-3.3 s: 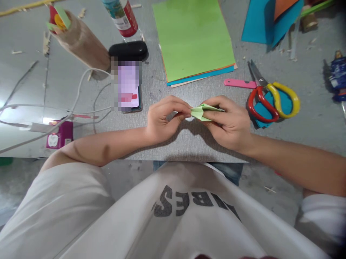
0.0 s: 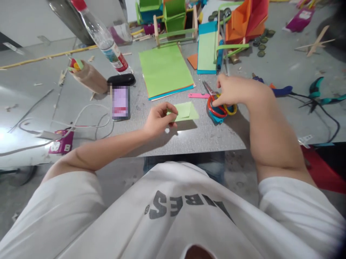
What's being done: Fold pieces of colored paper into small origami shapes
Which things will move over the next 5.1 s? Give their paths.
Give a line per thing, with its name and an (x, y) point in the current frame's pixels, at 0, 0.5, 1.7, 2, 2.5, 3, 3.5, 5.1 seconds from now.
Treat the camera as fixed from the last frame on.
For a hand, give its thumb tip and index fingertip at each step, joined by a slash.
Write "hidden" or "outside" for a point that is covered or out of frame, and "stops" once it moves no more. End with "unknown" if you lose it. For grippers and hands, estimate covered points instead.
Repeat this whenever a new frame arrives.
small folded light green paper: (185, 112) (207, 97) (168, 97) (168, 100) (170, 101) (171, 101) (173, 101) (214, 75)
small folded blue paper: (216, 117) (216, 117) (183, 110) (170, 107) (166, 102) (160, 102) (161, 117) (236, 114)
scissors with red and yellow handles: (218, 101) (222, 98) (208, 103) (208, 103) (208, 103) (208, 103) (208, 103) (248, 78)
left hand: (178, 117)/(175, 112) (216, 104)/(209, 98) (163, 104)/(166, 104) (175, 111)/(161, 115) (170, 101)/(165, 97) (169, 100)/(164, 100) (165, 99)/(167, 104) (206, 72)/(205, 70)

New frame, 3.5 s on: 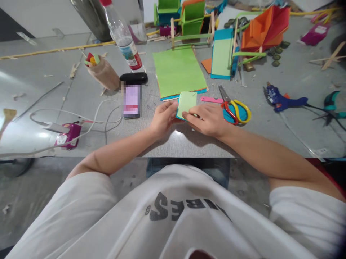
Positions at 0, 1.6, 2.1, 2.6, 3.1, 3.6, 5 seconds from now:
small folded light green paper: (187, 104) (236, 80) (240, 116) (248, 120) (250, 150) (247, 76) hidden
small folded blue paper: (180, 118) (262, 121) (262, 121) (259, 116) (254, 157) (258, 79) hidden
scissors with red and yellow handles: (232, 108) (267, 86) (261, 82) (266, 77) (257, 80) hidden (246, 99)
left hand: (181, 101)/(181, 105) (222, 77)/(221, 75) (223, 112)/(230, 109) (238, 126)/(236, 115) (238, 161)/(241, 149) (236, 93)/(247, 72) (234, 117)/(242, 103)
right hand: (184, 118)/(181, 120) (254, 86)/(260, 85) (253, 88)/(255, 78) (262, 82)/(263, 70) (253, 84)/(259, 78) unknown

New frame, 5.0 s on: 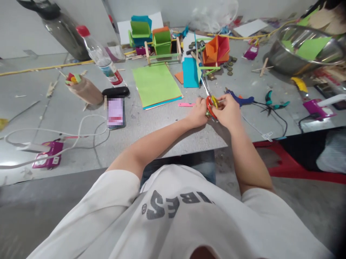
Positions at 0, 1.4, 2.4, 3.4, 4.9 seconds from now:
scissors with red and yellow handles: (211, 102) (200, 104) stops
stack of green, orange and blue sheets: (157, 85) (157, 85) (156, 79) stops
left hand: (207, 117)/(211, 105) (156, 100)/(159, 94) (156, 101)/(158, 94) (155, 93)/(158, 95) (156, 96)/(160, 98)
right hand: (210, 107)/(217, 102) (173, 83)/(177, 83) (174, 89)/(174, 82) (170, 87)/(176, 84) (170, 91)/(175, 88)

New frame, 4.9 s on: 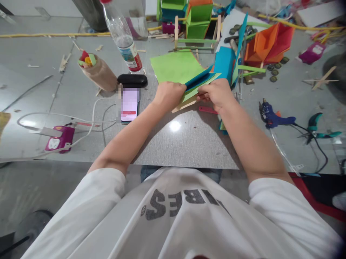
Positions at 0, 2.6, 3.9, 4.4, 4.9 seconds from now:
pale green paper sheet: (199, 86) (197, 94) (198, 91) (195, 88) (195, 88)
left hand: (176, 93)/(180, 95) (180, 89)/(186, 89) (179, 87)/(183, 91) (177, 82)/(184, 83) (177, 83)/(184, 83)

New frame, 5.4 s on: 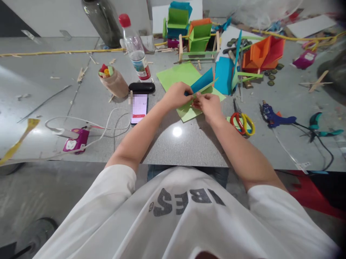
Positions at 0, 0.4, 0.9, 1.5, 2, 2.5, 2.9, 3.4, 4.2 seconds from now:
pale green paper sheet: (195, 106) (195, 108) (195, 109) (195, 109) (195, 109) (195, 109) (195, 109) (201, 102) (218, 130)
left hand: (189, 97)/(192, 99) (190, 102)/(192, 99) (190, 102)/(192, 99) (189, 102)/(191, 99) (188, 102)/(191, 98) (188, 103)/(190, 99) (187, 102)/(190, 98) (186, 100)/(191, 101) (177, 103)/(185, 99)
right hand: (193, 85)/(197, 98) (193, 87)/(194, 100) (191, 92)/(193, 101) (190, 94)/(192, 102) (189, 95)/(192, 101) (188, 96)/(192, 102) (189, 97)/(192, 102) (192, 98)/(199, 105) (229, 140)/(233, 151)

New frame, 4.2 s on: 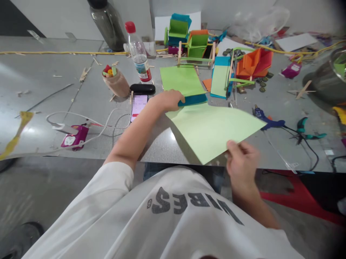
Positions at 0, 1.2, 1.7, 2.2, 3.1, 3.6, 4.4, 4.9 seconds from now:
pale green paper sheet: (214, 129) (182, 154) (182, 148) (192, 102) (186, 107) (188, 135) stops
stack of green, orange and blue sheets: (183, 83) (185, 96) stops
left hand: (176, 105)/(184, 102) (161, 164)/(157, 157) (167, 161)/(173, 153) unknown
right hand: (224, 139)/(227, 150) (204, 178)/(210, 181) (215, 186)/(197, 178) (190, 106)/(190, 108) (187, 113)/(198, 98) (182, 133)/(181, 112) (197, 144)/(192, 125) (194, 146)/(191, 126)

